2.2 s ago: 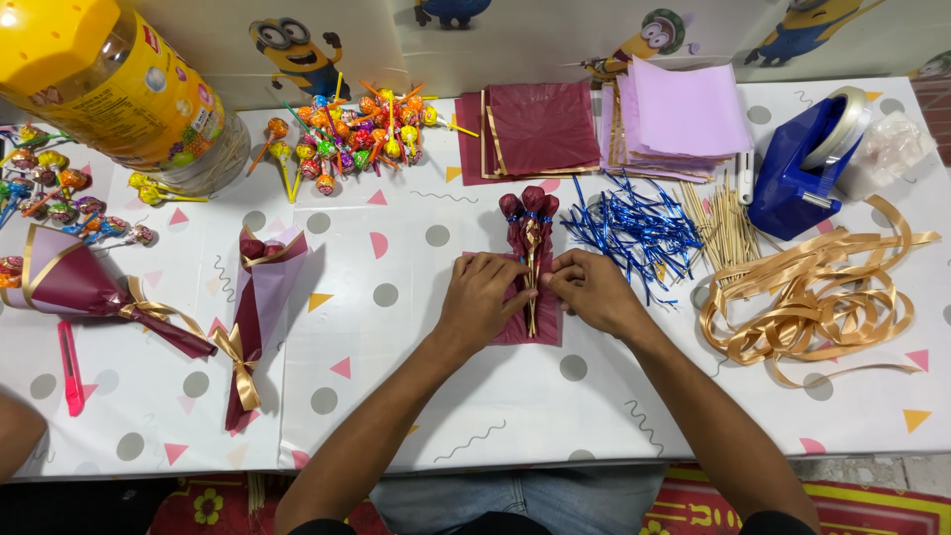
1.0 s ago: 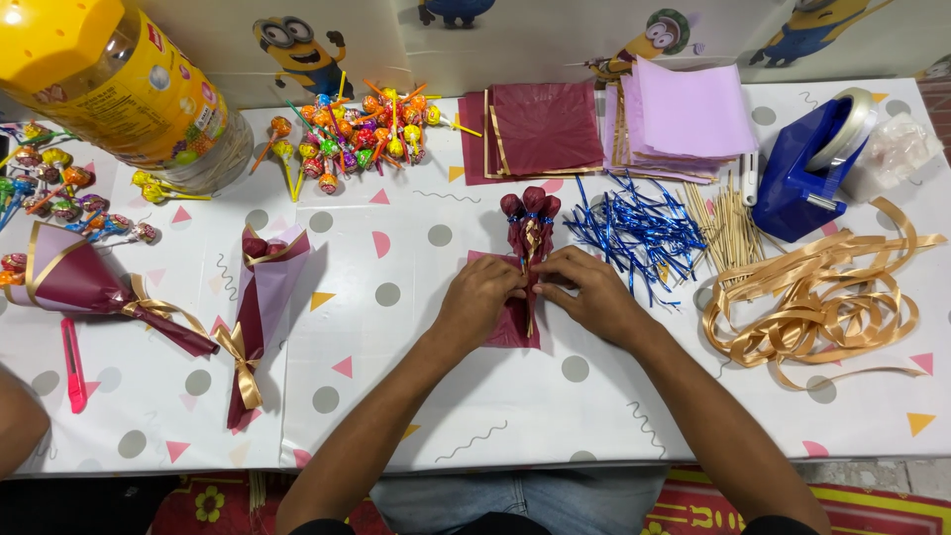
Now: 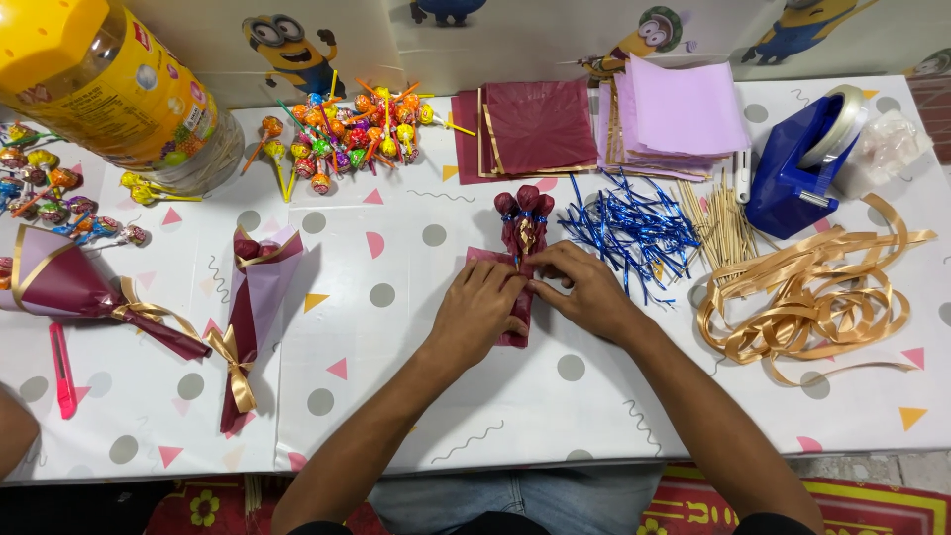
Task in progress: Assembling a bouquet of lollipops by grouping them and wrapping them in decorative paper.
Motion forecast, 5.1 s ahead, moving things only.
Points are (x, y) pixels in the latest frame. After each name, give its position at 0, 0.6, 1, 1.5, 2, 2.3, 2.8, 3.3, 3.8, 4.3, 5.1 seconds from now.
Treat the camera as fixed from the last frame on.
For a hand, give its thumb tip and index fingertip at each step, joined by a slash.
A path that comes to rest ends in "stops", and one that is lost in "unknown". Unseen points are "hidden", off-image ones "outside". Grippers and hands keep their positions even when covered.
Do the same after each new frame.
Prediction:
bunch of maroon-wrapped lollipops: (525, 230) (525, 231) (526, 231) (525, 229) (525, 228) (525, 228) (525, 227) (526, 228) (533, 229) (530, 222) (540, 214)
maroon wrapping paper sheet: (513, 302) (513, 301) (512, 300) (508, 297) (507, 299) (507, 297) (508, 296) (509, 298) (497, 295) (515, 303) (543, 294)
left hand: (526, 329)/(521, 282) (524, 303)/(517, 291) (518, 314)/(514, 290) (512, 311)/(511, 279) (509, 296)/(510, 273) (514, 313)/(517, 281) (514, 317)/(516, 287) (516, 310)/(515, 289) (455, 253)/(461, 240) (510, 287)/(516, 273) (524, 280)/(535, 278)
right hand: (532, 284)/(525, 262) (535, 277)/(516, 261) (527, 297)/(517, 267) (525, 300)/(521, 258) (523, 299)/(520, 257) (530, 285)/(520, 255) (524, 272)/(547, 245) (524, 267)/(554, 238) (528, 265)/(558, 235) (526, 258)/(554, 228) (544, 257)/(565, 224)

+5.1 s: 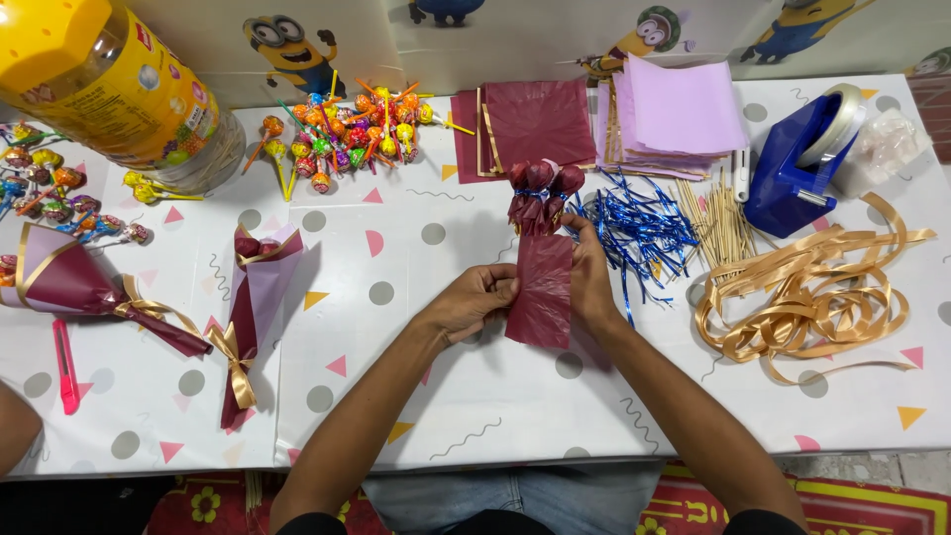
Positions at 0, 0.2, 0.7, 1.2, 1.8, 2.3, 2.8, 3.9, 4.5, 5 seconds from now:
bunch of maroon-wrapped lollipops: (538, 213) (533, 217) (527, 228) (531, 227) (521, 238) (536, 242) (459, 212) (449, 206) (422, 197) (429, 200)
maroon wrapping paper sheet: (541, 291) (542, 294) (540, 304) (497, 297) (509, 301) (514, 312) (500, 271) (503, 270) (482, 252) (490, 255)
left hand: (522, 278)/(533, 276) (529, 287)/(534, 281) (530, 297)/(524, 290) (517, 277)/(516, 262) (526, 292)/(505, 251) (526, 294)/(510, 253) (502, 242)/(495, 233) (491, 237)/(483, 225) (467, 224)/(458, 214) (474, 227)/(462, 220)
right hand: (541, 254)/(563, 222) (543, 260)/(556, 225) (540, 277)/(552, 221) (526, 266)/(555, 218) (515, 283)/(541, 228) (530, 274)/(535, 240) (516, 283)/(514, 272) (513, 302)/(505, 272) (531, 285)/(518, 258) (486, 293)/(504, 280)

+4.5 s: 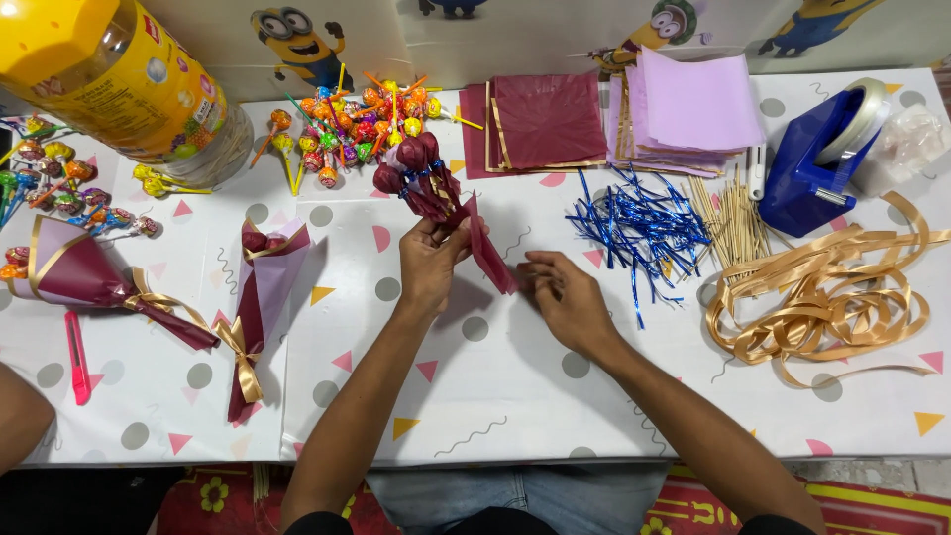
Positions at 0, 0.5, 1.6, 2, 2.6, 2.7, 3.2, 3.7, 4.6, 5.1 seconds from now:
bunch of maroon-wrapped lollipops: (429, 193) (437, 196) (435, 201) (440, 198) (489, 224) (489, 224) (501, 233) (493, 240) (496, 246) (503, 255)
maroon wrapping paper sheet: (489, 250) (497, 253) (514, 237) (514, 243) (540, 285) (541, 286) (544, 303) (546, 300) (539, 291) (540, 295)
left hand: (474, 221)/(466, 211) (482, 225)/(470, 217) (479, 225)/(469, 217) (481, 227)/(472, 220) (526, 262)/(518, 255) (526, 261)/(518, 256) (537, 273)/(527, 264) (527, 272)/(519, 274) (544, 281)/(537, 269) (555, 292)/(538, 277)
right hand: (539, 284)/(526, 256) (493, 291)/(511, 279) (518, 266)/(521, 266) (526, 268)/(542, 236) (534, 261)/(536, 256) (536, 262)/(537, 254) (537, 257)/(535, 252) (537, 259)/(538, 256) (537, 253)/(533, 244) (543, 265)/(547, 241)

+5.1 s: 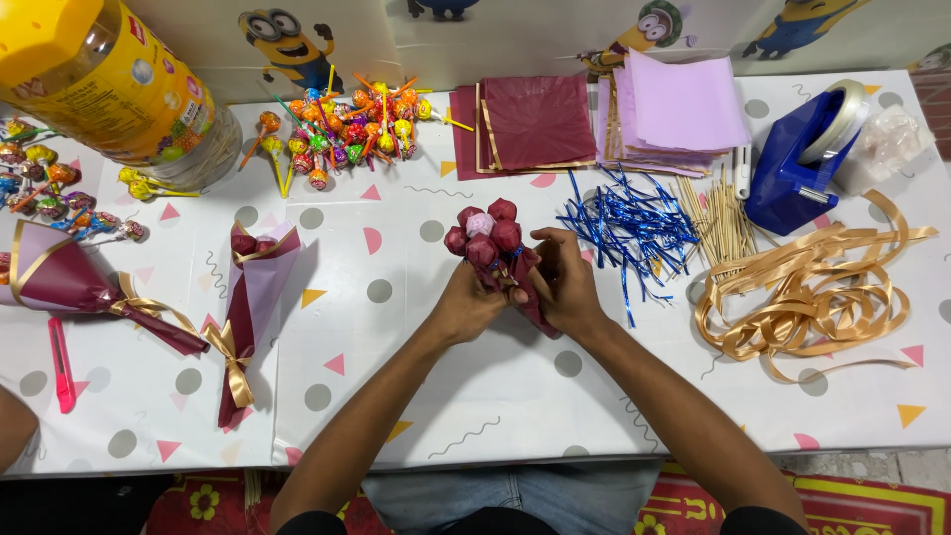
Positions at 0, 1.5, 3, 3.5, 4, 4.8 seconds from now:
bunch of maroon-wrapped lollipops: (495, 256) (416, 224) (463, 228) (502, 195) (490, 205) (478, 211)
maroon wrapping paper sheet: (532, 294) (491, 254) (505, 278) (521, 264) (516, 278) (510, 286)
left hand: (547, 292)/(530, 277) (475, 241)/(468, 228) (515, 262)/(494, 245) (497, 245)/(503, 233) (506, 249)/(488, 230) (508, 246)/(516, 240)
right hand: (534, 265)/(538, 241) (513, 274)/(507, 259) (515, 266)/(510, 264) (526, 251)/(518, 251) (512, 263)/(503, 267) (505, 269)/(496, 278)

